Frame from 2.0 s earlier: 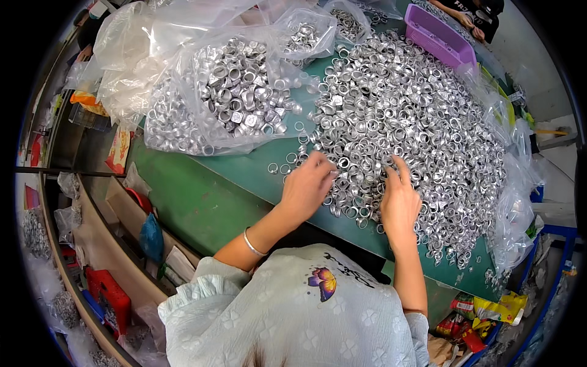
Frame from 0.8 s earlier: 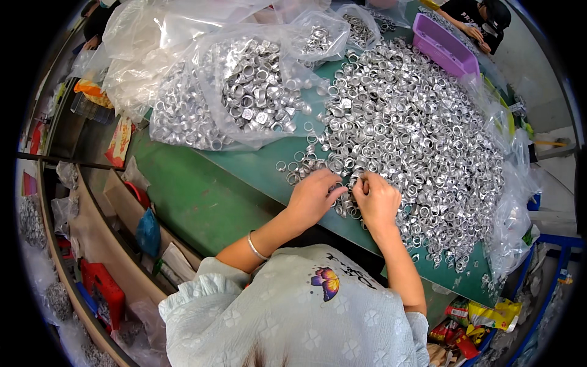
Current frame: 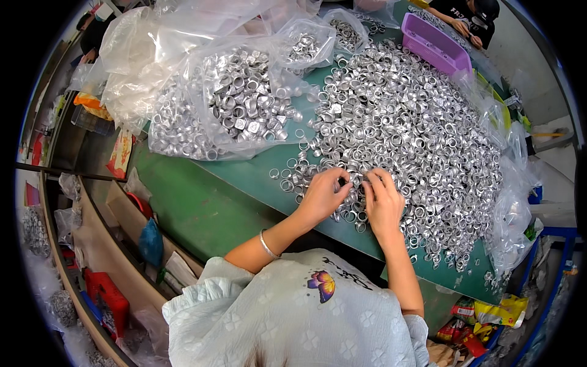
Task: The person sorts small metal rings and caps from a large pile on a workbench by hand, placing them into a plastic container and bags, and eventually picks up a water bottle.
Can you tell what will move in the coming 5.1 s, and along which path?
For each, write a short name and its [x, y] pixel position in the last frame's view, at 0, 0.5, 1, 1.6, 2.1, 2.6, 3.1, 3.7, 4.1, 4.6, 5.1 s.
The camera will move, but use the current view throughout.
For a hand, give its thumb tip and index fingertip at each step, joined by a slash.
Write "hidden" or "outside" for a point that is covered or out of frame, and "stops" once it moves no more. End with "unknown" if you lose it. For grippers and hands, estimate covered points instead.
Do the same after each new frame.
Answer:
handful of silver metal rings: hidden [400, 193] [410, 199] hidden hidden hidden hidden [371, 215] [372, 224] [390, 156] [407, 132]
left hand: [349, 186]/[347, 179] [327, 171]/[330, 160] [333, 132]/[333, 126] [344, 139]/[351, 138] [374, 154]/[377, 162] [377, 134]/[383, 126] [342, 139]/[353, 132] [385, 192]/[392, 204] [385, 205]/[392, 211] [406, 158]/[408, 153] [412, 133]/[411, 131]
right hand: [369, 184]/[370, 177] [405, 182]/[398, 168] [419, 182]/[409, 178] [402, 164]/[399, 154] [404, 139]/[408, 135] [398, 172]/[399, 167] [393, 164]/[398, 155] [391, 197]/[397, 188] [409, 217]/[415, 209] [395, 193]/[414, 173] [455, 171]/[457, 167]

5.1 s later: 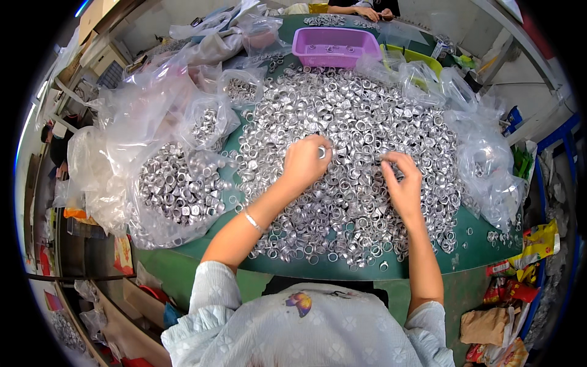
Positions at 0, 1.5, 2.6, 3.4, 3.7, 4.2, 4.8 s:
handful of silver metal rings: [322, 153] [313, 130] [288, 141] [287, 170] [289, 177] [283, 202] [168, 173]
left hand: [327, 152]/[326, 149] [317, 136]/[312, 125] [280, 119]/[290, 118] [282, 142]/[292, 151] [275, 153]/[294, 147] [274, 177]/[290, 166] [144, 172]/[150, 166]
right hand: [383, 165]/[384, 160] [340, 116]/[343, 111] [335, 103]/[338, 107] [319, 126]/[315, 115] [306, 137]/[305, 137] [282, 192]/[276, 169] [301, 207]/[296, 190]

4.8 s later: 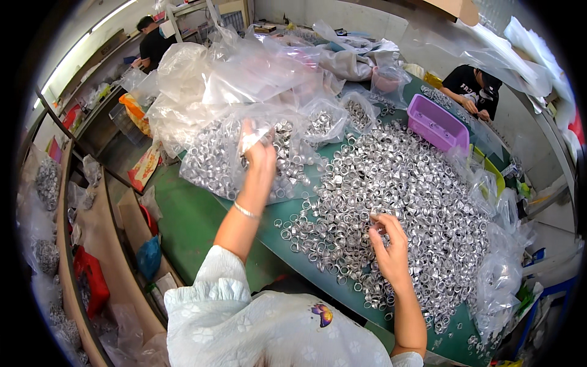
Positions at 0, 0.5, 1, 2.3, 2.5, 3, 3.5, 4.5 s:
handful of silver metal rings: hidden hidden hidden [435, 282] [439, 296] hidden hidden [409, 290]
left hand: [246, 121]/[253, 119] [248, 108]/[240, 101] [414, 213]/[427, 199] [396, 263]/[410, 253] [395, 254]/[408, 247] [394, 231]/[403, 223] [387, 258]/[399, 257] [379, 261]/[389, 254]
right hand: [371, 232]/[374, 218] [390, 264]/[390, 258] [440, 246]/[445, 240] [434, 284]/[434, 281] [440, 295]/[441, 289] [418, 281]/[421, 275] [413, 276]/[410, 272] [410, 273]/[408, 268]

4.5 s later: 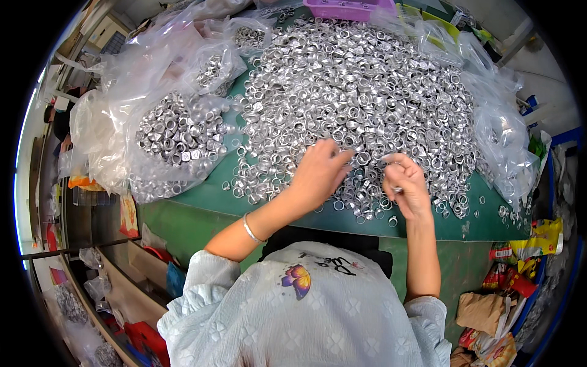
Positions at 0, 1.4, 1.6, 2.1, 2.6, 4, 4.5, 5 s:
handful of silver metal rings: [396, 186] hidden hidden hidden hidden [306, 140] [406, 193] hidden
left hand: [345, 168]/[352, 154] [300, 153]/[296, 147] [285, 173]/[285, 167] [292, 154]/[287, 140] [281, 131]/[280, 124] [296, 144]/[297, 142] [284, 127]/[284, 119] [368, 145]/[377, 137]
right hand: [388, 166]/[382, 161] [336, 149]/[335, 132] [347, 167]/[349, 152] [334, 160]/[333, 140] [313, 139]/[312, 120] [297, 150]/[305, 129] [409, 164]/[402, 162] [454, 134]/[461, 136]

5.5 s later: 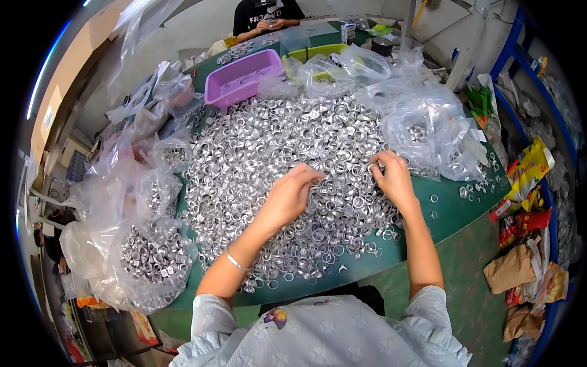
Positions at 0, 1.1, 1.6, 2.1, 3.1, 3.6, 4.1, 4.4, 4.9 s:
handful of silver metal rings: hidden hidden hidden [368, 123] hidden hidden [313, 164] [328, 152] hidden
handful of silver metal rings: hidden hidden hidden hidden [285, 125] [269, 193] [292, 193] [287, 198] [285, 185]
left hand: [310, 182]/[321, 176] [332, 124]/[334, 133] [317, 127]/[323, 125] [304, 120]/[307, 115] [285, 109]/[296, 106] [272, 175]/[282, 173] [287, 166]/[306, 171] [295, 175]/[304, 169] [288, 168]/[294, 166]
right hand: [374, 166]/[375, 162] [347, 120]/[350, 116] [352, 127]/[352, 122] [364, 106]/[353, 100] [342, 127]/[344, 123] [344, 127]/[346, 122] [300, 176]/[301, 168] [314, 165]/[317, 161] [299, 129]/[298, 120]

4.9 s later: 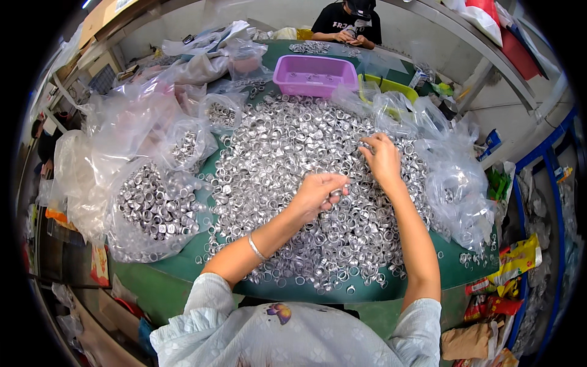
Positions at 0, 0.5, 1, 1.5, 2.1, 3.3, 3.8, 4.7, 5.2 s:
handful of silver metal rings: [334, 195] [325, 207] [329, 212] [317, 233] hidden hidden hidden hidden hidden
left hand: [345, 181]/[349, 181] [338, 190]/[342, 184] [338, 195]/[345, 190] [315, 208]/[330, 211] [254, 217]/[263, 208] [145, 172]/[136, 168] [233, 185]/[233, 171] [284, 230]/[294, 212] [299, 193]/[309, 179]
right hand: [361, 150]/[364, 142] [367, 150]/[369, 148] [374, 142]/[378, 139] [324, 215]/[325, 202] [247, 226]/[255, 208] outside [337, 192]/[342, 177] [296, 248]/[298, 222] [328, 189]/[319, 182]

